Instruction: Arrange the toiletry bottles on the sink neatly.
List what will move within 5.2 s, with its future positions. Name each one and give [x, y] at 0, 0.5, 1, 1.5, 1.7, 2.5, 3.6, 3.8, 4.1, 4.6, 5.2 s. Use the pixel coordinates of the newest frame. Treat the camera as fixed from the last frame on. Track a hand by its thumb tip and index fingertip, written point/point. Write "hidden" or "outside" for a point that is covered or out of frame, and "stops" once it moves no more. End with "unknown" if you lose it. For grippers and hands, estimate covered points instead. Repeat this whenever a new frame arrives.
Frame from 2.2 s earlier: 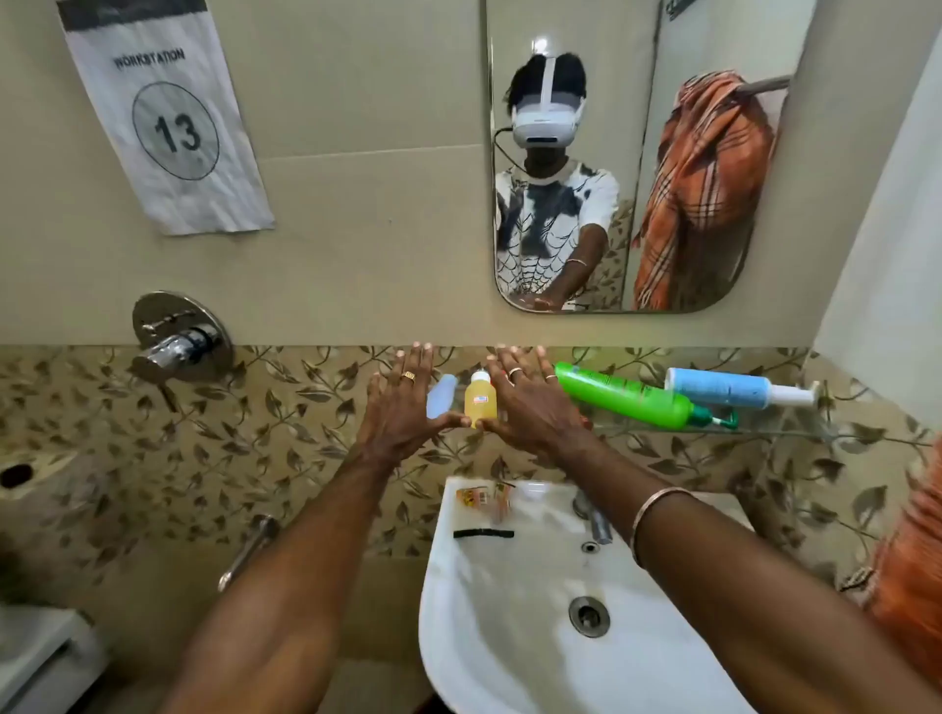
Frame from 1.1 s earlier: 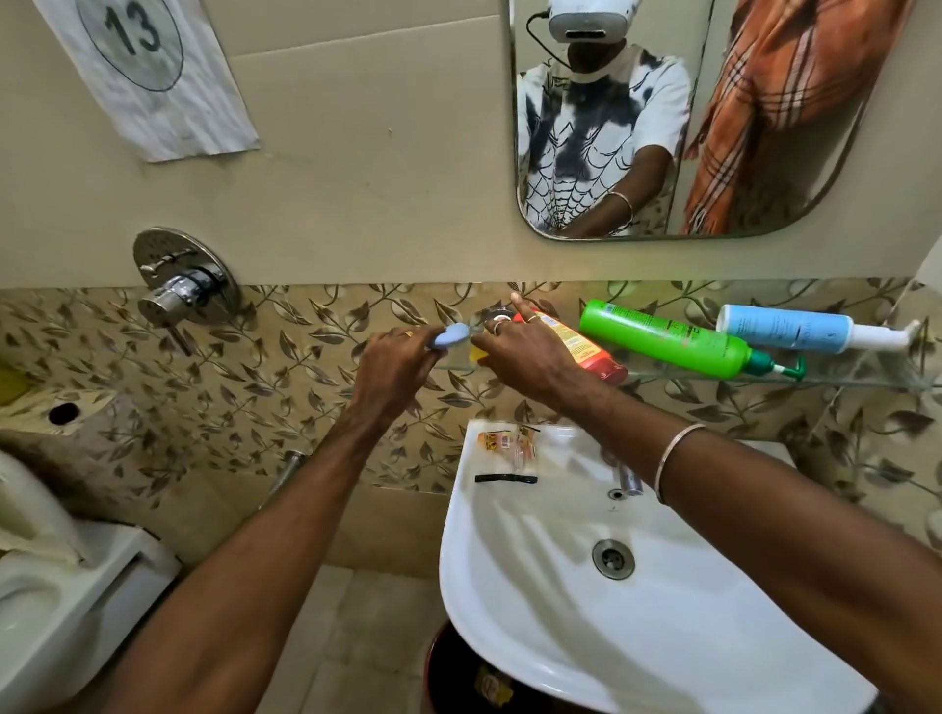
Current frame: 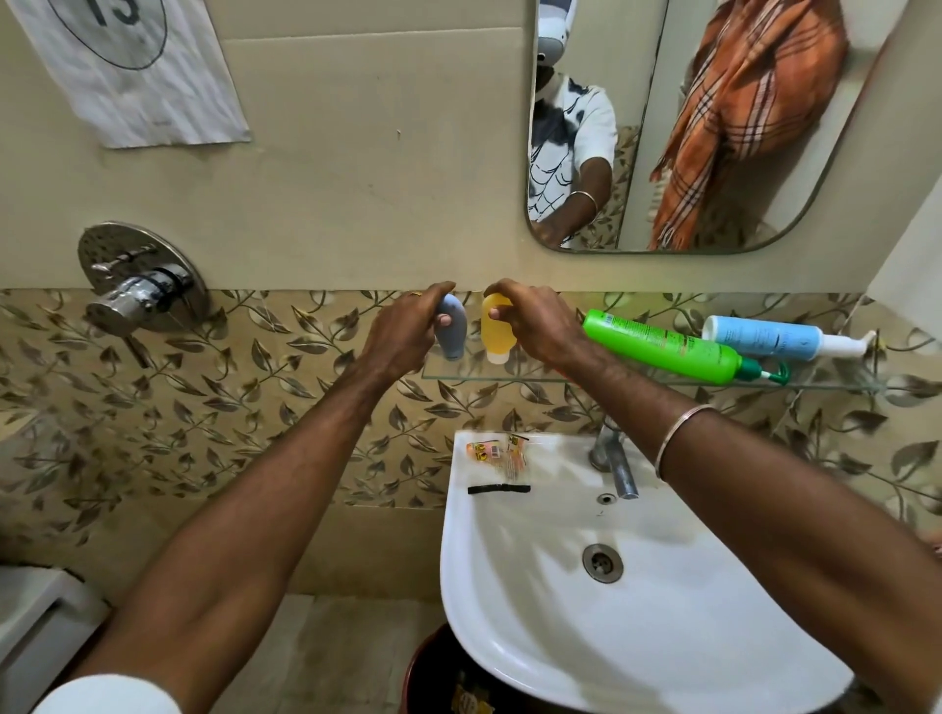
small yellow squeeze bottle: [497, 327] [491, 323] [492, 322] [527, 319] stops
red shampoo bottle: [579, 363] [579, 363] [579, 363] [579, 363] [566, 348] [592, 306] [556, 298] [560, 296] [582, 306] stops
green pump bottle: [668, 349] [668, 349] [668, 349] [668, 349] [668, 349] [663, 350] [663, 341] [665, 327] [654, 302] [641, 295] [613, 293]
left hand: [434, 318]/[447, 278] [434, 317]/[453, 284] [442, 316]/[451, 282] [555, 361]/[539, 303] [599, 422]/[602, 363] [598, 312]/[602, 268] [557, 272]/[558, 231] [568, 268]/[562, 210] [664, 306]/[654, 232] [665, 250]/[640, 224] [633, 240]/[603, 224]
right hand: [497, 309]/[490, 291] [494, 336]/[488, 287] [500, 339]/[491, 282] [579, 281]/[581, 238] [646, 289]/[644, 252] [776, 383]/[743, 342] [765, 371]/[768, 342] [771, 337]/[773, 317] [744, 274]/[744, 257] [664, 234]/[661, 164] [629, 254]/[617, 223]

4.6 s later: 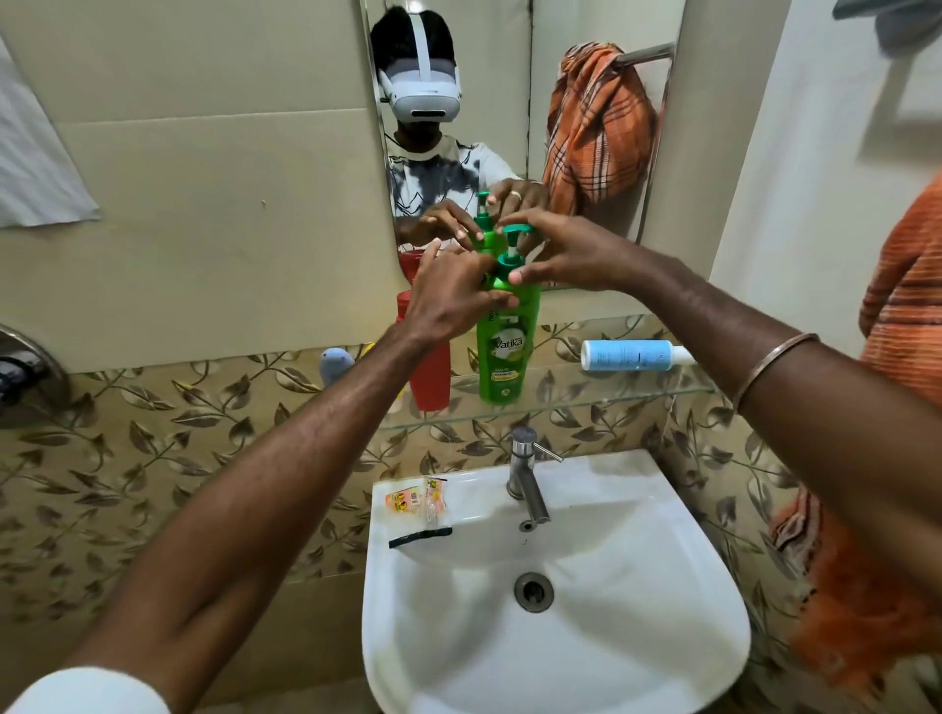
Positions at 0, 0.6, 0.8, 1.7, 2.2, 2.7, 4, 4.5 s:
green pump bottle: [506, 333] [485, 332] [484, 333] [490, 331] [496, 331] [487, 346] stops
light blue bottle with white pump: [636, 355] [636, 355] [636, 355] [636, 355] [623, 352] [590, 337] [543, 345] [544, 344]
left hand: [517, 292]/[497, 270] [491, 285]/[466, 272] [490, 284]/[467, 271] [491, 291]/[470, 270] [503, 282]/[445, 276] [522, 316]/[490, 317] [549, 397]/[521, 403] [552, 398]/[525, 403]
right hand: [514, 278]/[504, 218] [490, 298]/[478, 271] [489, 297]/[479, 269] [688, 370]/[682, 328] [694, 365]/[673, 345] [629, 308]/[604, 283] [549, 304]/[522, 279] [551, 303]/[521, 272]

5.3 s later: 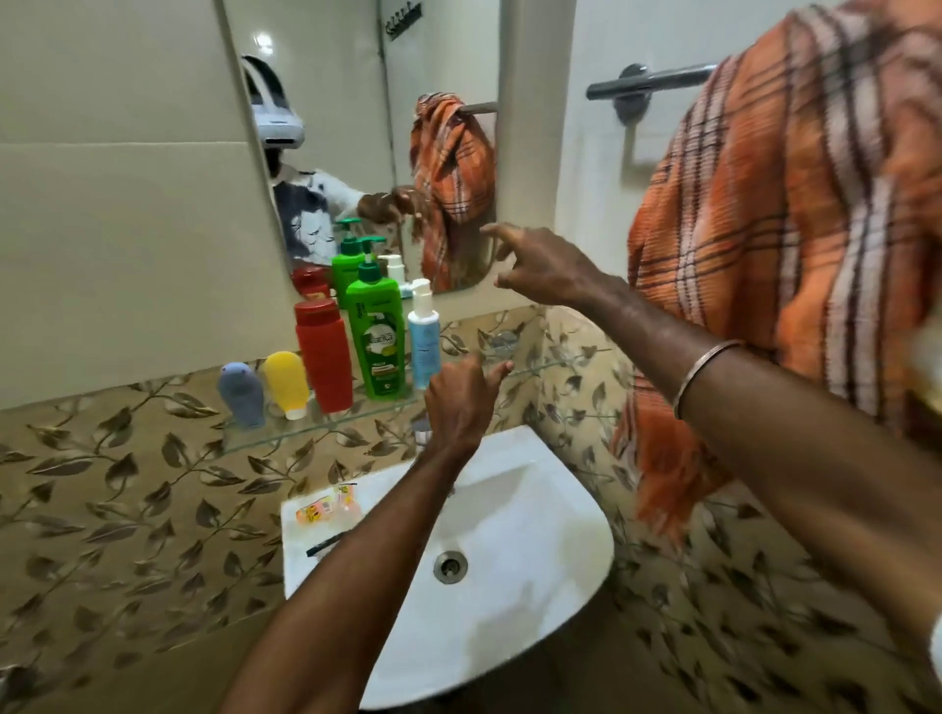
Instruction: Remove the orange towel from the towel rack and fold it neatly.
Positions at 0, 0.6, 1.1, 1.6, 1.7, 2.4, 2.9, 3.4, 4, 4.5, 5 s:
orange plaid towel: [787, 243] [766, 292] [738, 273] [608, 217] [576, 203] outside outside outside outside outside outside
left hand: [509, 360]/[478, 361] [871, 249]/[715, 198] [707, 225]/[716, 236] unknown
right hand: [496, 279]/[485, 226] [871, 19]/outside outside unknown

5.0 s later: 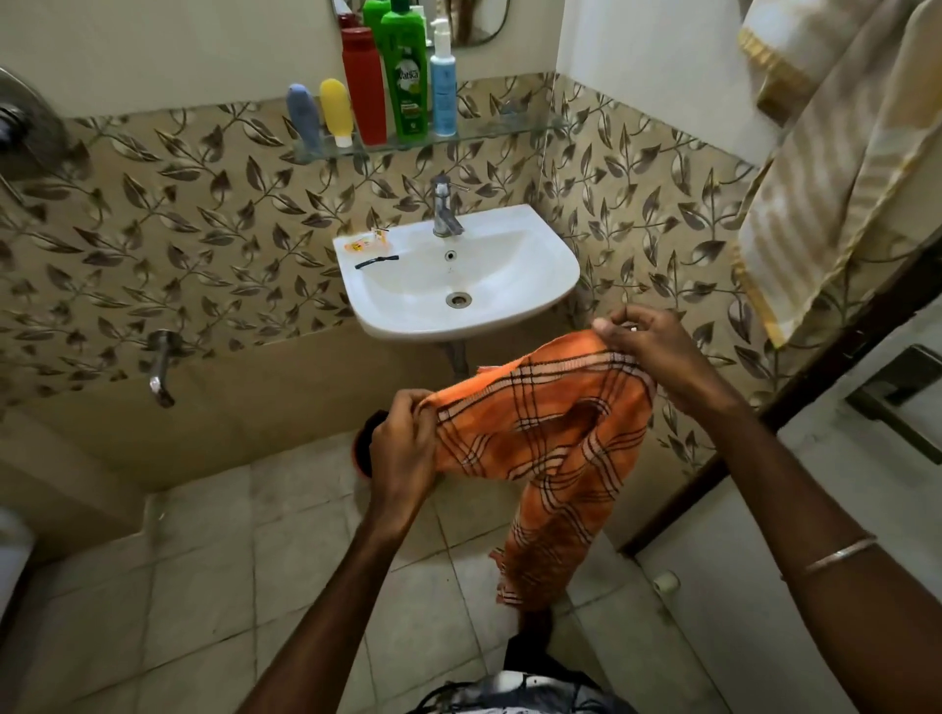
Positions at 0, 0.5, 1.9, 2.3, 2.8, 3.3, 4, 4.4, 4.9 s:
orange plaid towel: [559, 434] [509, 515] [566, 510] [602, 546] [566, 536] [599, 553] [602, 544] [591, 536] [610, 536]
left hand: [427, 405]/[434, 402] [523, 421]/[521, 446] [509, 413]/[534, 424] [605, 502]/[575, 470] [513, 472]/[519, 471] [588, 509]/[583, 489] [599, 508]/[581, 465] [551, 480]/[555, 471] [601, 502]/[596, 465]
right hand: [593, 321]/[599, 335] [542, 481]/[530, 460] [593, 498]/[600, 509] [571, 477]/[572, 490] [594, 497]/[596, 511] [581, 489]/[578, 499] [572, 484]/[575, 493] [599, 491]/[599, 507] [580, 477]/[584, 493]

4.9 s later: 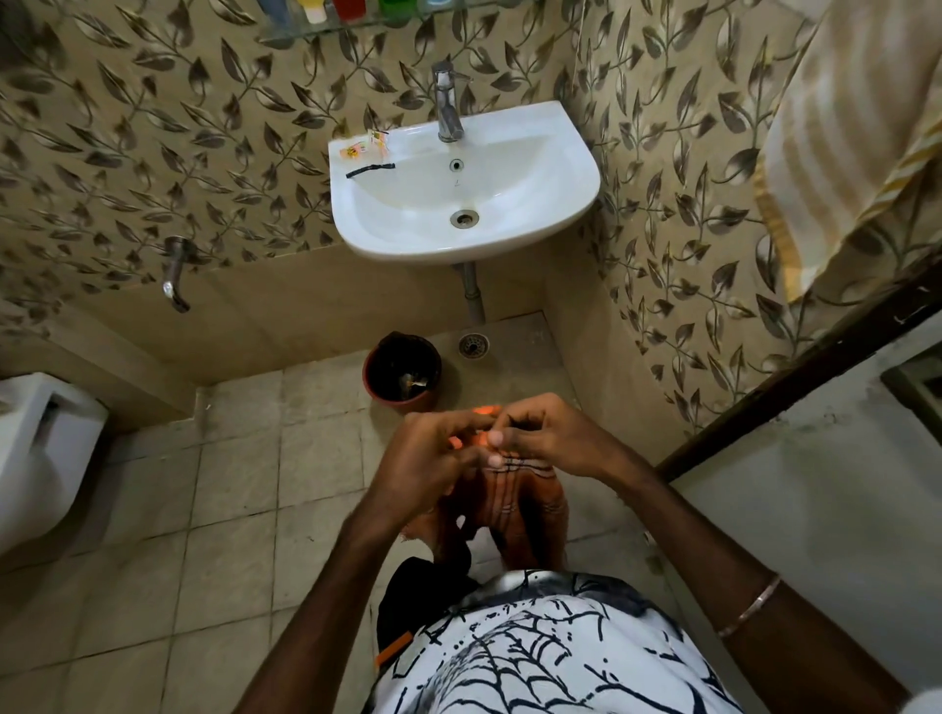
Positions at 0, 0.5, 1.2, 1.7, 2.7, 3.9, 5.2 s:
orange plaid towel: [503, 501] [483, 491] [481, 494] [501, 505] [466, 489] [504, 509] [486, 487]
left hand: [501, 463]/[505, 423] [444, 433]/[440, 403] [446, 436]/[444, 425] [496, 455]/[495, 448] [415, 435]/[417, 428] [502, 454]/[501, 451] [451, 427]/[456, 433]
right hand: [484, 433]/[492, 450] [513, 437]/[520, 453] [521, 436]/[540, 463] [501, 442]/[505, 455] [544, 452]/[537, 441] [535, 443]/[518, 434] [553, 411]/[543, 406]

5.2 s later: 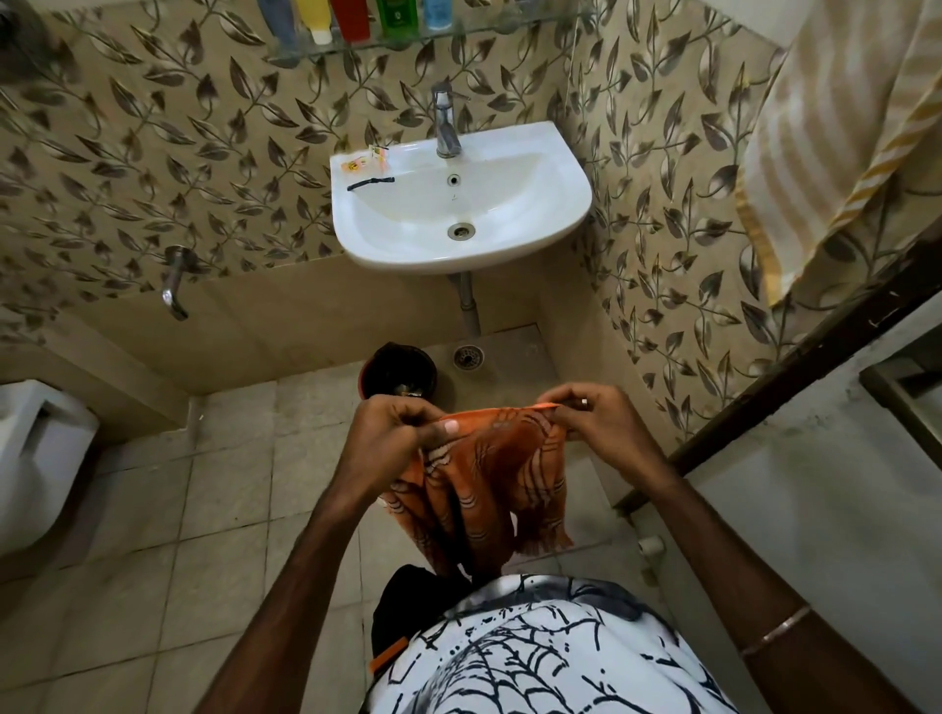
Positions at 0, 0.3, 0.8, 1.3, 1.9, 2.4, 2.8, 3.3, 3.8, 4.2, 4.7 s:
orange plaid towel: [483, 483] [511, 508] [495, 484] [507, 491] [483, 490] [494, 483] [509, 486] [504, 484] [497, 484] [497, 489] [487, 485]
left hand: [449, 423]/[455, 428] [512, 459]/[507, 407] [465, 428]/[465, 420] [486, 436]/[487, 440] [472, 393]/[472, 397] [471, 399]/[478, 389] [471, 394]/[478, 384] [474, 402]/[486, 380] [495, 429]/[480, 379] [473, 401]/[485, 413] [469, 397]/[479, 409]
right hand: [548, 410]/[538, 405] [506, 433]/[500, 438] [542, 432]/[536, 433] [550, 434]/[547, 427] [534, 446]/[525, 435] [498, 414]/[501, 430] [490, 419]/[481, 417] [482, 415]/[493, 406] [486, 412]/[501, 416] [481, 420]/[484, 412] [488, 437]/[482, 425]

